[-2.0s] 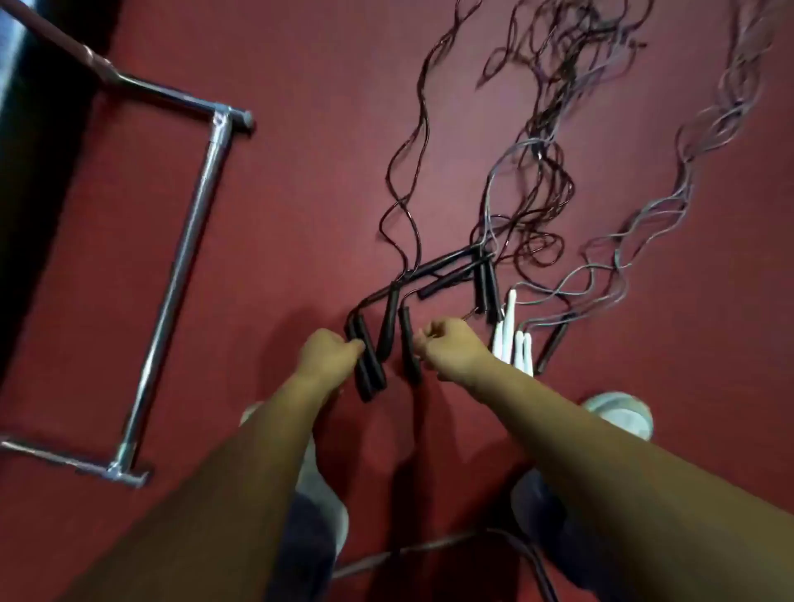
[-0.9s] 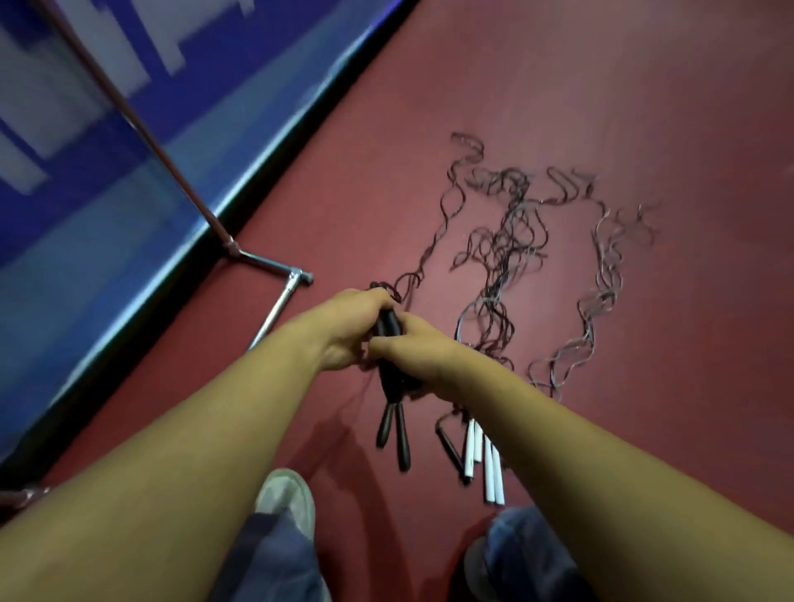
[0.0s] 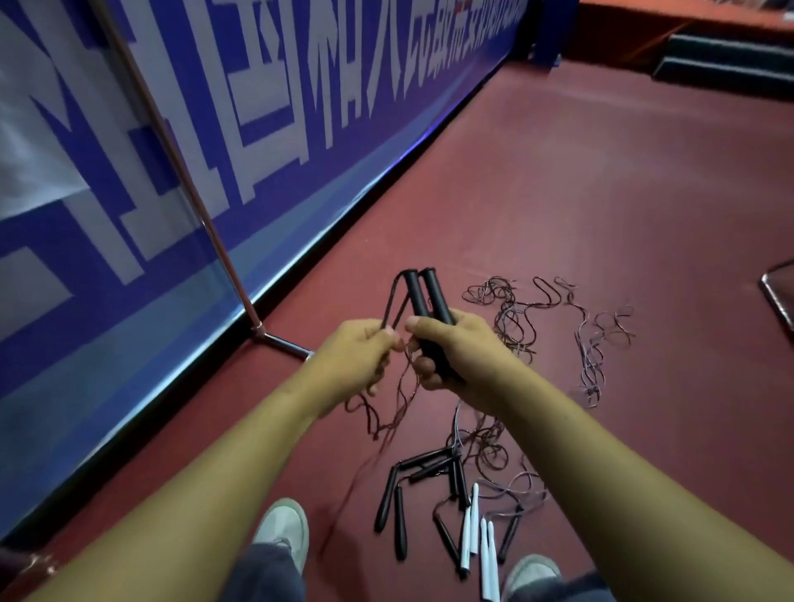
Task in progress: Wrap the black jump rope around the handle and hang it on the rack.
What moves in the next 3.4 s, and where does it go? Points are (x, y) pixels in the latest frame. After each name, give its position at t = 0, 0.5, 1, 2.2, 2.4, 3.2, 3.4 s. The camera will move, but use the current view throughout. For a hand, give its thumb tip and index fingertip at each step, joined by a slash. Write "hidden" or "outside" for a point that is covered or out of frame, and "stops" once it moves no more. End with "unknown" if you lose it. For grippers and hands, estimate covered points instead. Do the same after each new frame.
black jump rope: (433, 325) (452, 343) (458, 347) (483, 338) (486, 333) (488, 301) (485, 302)
left hand: (393, 330)/(401, 351) (451, 391)/(427, 391) (460, 390)/(432, 374) (446, 358)/(432, 370) (440, 354)/(438, 365) (486, 333)/(479, 369) (476, 323)/(488, 371)
right hand: (405, 328)/(409, 331) (431, 337)/(417, 329) (444, 328)/(437, 333) (464, 326)/(464, 329) (470, 313)/(466, 320) (483, 285)/(454, 280) (474, 289)/(453, 299)

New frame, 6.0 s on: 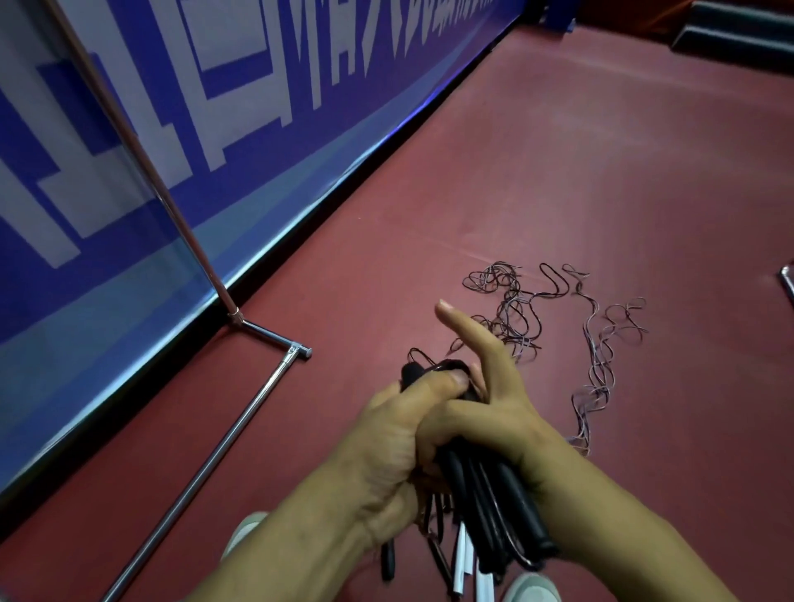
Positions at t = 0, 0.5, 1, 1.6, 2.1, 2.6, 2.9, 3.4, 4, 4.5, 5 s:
black jump rope: (475, 472) (417, 409) (429, 418) (435, 401) (456, 385) (454, 386) (459, 383) (465, 384) (464, 393) (452, 393) (440, 389)
left hand: (480, 379)/(481, 385) (415, 328)/(409, 356) (442, 343)/(425, 363) (442, 371)/(439, 389) (388, 308)/(402, 396) (420, 352)/(415, 405) (398, 374)/(412, 405) (426, 385)/(422, 424) (406, 381)/(394, 415) (462, 376)/(385, 418) (436, 325)/(399, 413)
right hand: (422, 455)/(424, 303) (480, 409)/(502, 341) (410, 432)/(381, 469) (409, 416)/(439, 457) (430, 408)/(467, 440) (428, 407)/(462, 432) (425, 404)/(466, 424) (436, 394)/(474, 430) (433, 413)/(486, 439) (423, 412)/(458, 444) (416, 409)/(456, 444)

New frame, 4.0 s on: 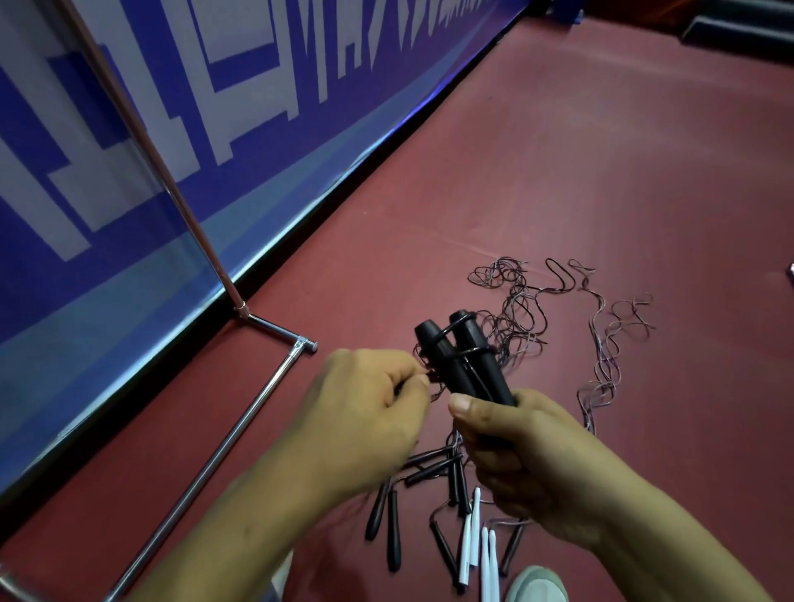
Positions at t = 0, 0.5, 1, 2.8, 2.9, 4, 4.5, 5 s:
black jump rope: (479, 387) (466, 387) (455, 383) (445, 399) (440, 401) (450, 427) (453, 413) (484, 384)
left hand: (420, 375)/(408, 409) (477, 370)/(400, 411) (452, 319)/(414, 406) (458, 333)/(430, 408) (473, 352)/(436, 411) (470, 367)/(427, 412) (452, 354)/(447, 399) (423, 382)/(423, 411)
right hand: (447, 406)/(501, 433) (436, 406)/(472, 437) (429, 403)/(470, 438) (454, 424)/(460, 414) (443, 447)/(460, 426) (410, 466)/(407, 441) (403, 441)/(423, 429) (443, 413)/(461, 374)

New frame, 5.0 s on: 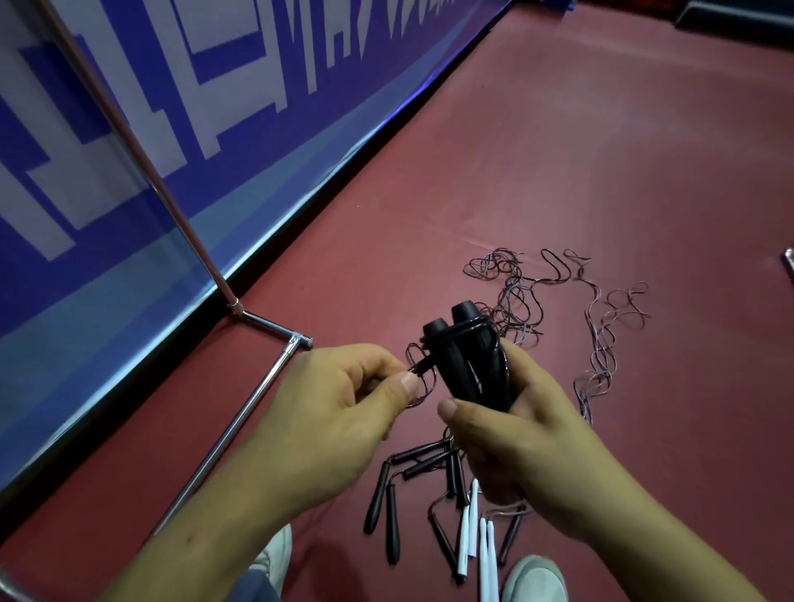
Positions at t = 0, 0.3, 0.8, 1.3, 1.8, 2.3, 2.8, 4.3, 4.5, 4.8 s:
black jump rope: (475, 377) (473, 380) (422, 388) (462, 423) (476, 412) (477, 402) (485, 421) hidden (485, 536) (462, 567)
left hand: (413, 377)/(413, 406) (402, 367)/(405, 397) (474, 358)/(411, 413) (453, 378)/(456, 376) (471, 390)/(470, 384) (445, 406)/(409, 429) (402, 412)/(363, 455) unknown
right hand: (434, 407)/(451, 368) (436, 414)/(445, 345) (443, 412)/(435, 330) (420, 461)/(403, 385) (431, 446)/(438, 441) (429, 421)/(461, 420) (451, 455)/(480, 446) unknown

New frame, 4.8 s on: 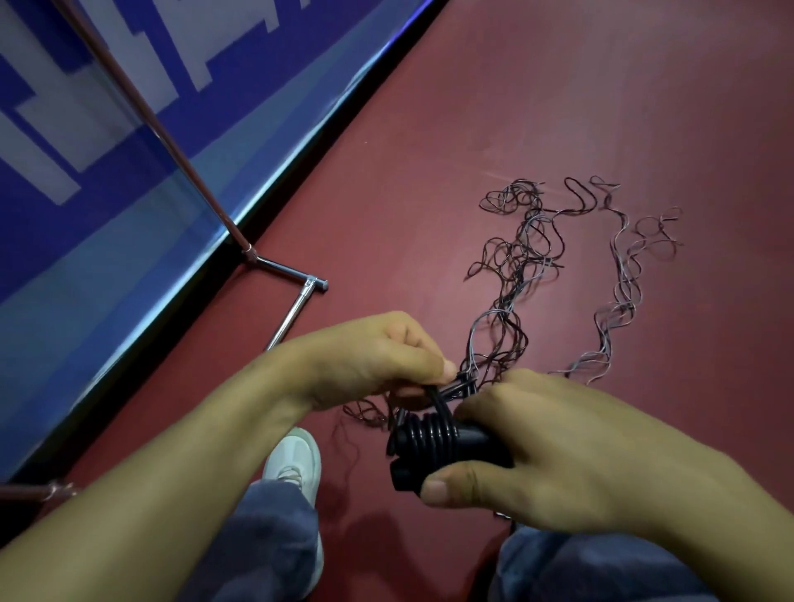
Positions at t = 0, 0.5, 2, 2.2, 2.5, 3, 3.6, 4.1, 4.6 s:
black jump rope: (464, 454) (483, 362) (488, 295) (487, 292) (475, 308) (468, 308) (487, 312) (454, 327) (448, 385)
left hand: (459, 377)/(407, 389) (464, 365)/(492, 366) (470, 317)/(436, 340) (461, 301)/(444, 333) (439, 322)/(449, 351) (468, 297)/(417, 356) (438, 332)/(425, 363) (420, 350)/(442, 382) (431, 404)/(403, 431)
right hand: (418, 498)/(490, 445) (465, 351)/(458, 335) (465, 266)/(466, 282) (466, 267)/(471, 295) (457, 328)/(489, 319) (479, 266)/(463, 334) (497, 259)/(483, 328) (437, 347)/(474, 341) (418, 403)/(469, 395)

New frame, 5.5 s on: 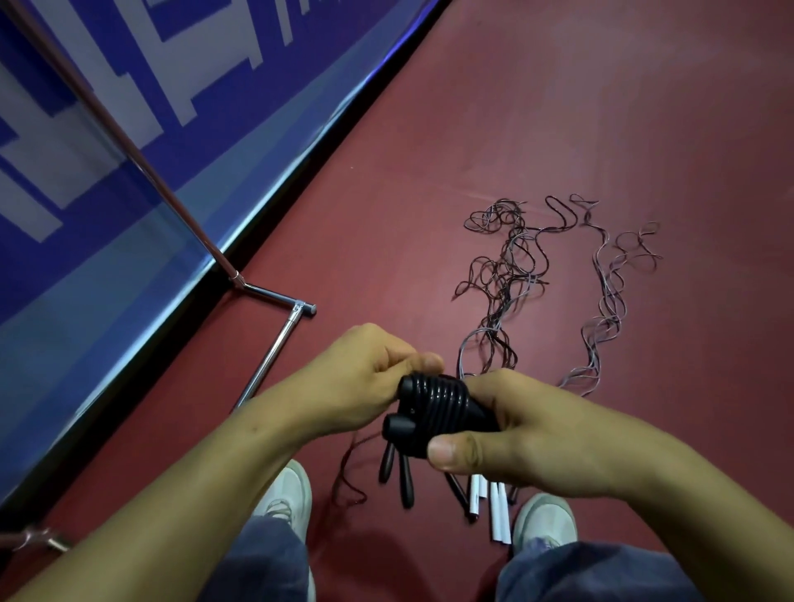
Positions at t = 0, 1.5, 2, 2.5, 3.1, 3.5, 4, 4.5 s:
black jump rope: (452, 420) (486, 315) (491, 307) (490, 314) (474, 321) (487, 314) (427, 346) (431, 385)
left hand: (449, 359)/(410, 399) (414, 336)/(439, 330) (400, 375)/(434, 375) (468, 335)/(464, 370) (460, 307)/(467, 344) (454, 326)/(445, 362) (409, 356)/(421, 396) (415, 445)/(408, 456)
right hand: (424, 453)/(448, 450) (489, 261)/(463, 321) (491, 281)/(483, 319) (498, 265)/(461, 292) (492, 262)/(454, 225) (506, 262)/(474, 329) (424, 332)/(450, 373) (420, 409)/(451, 390)

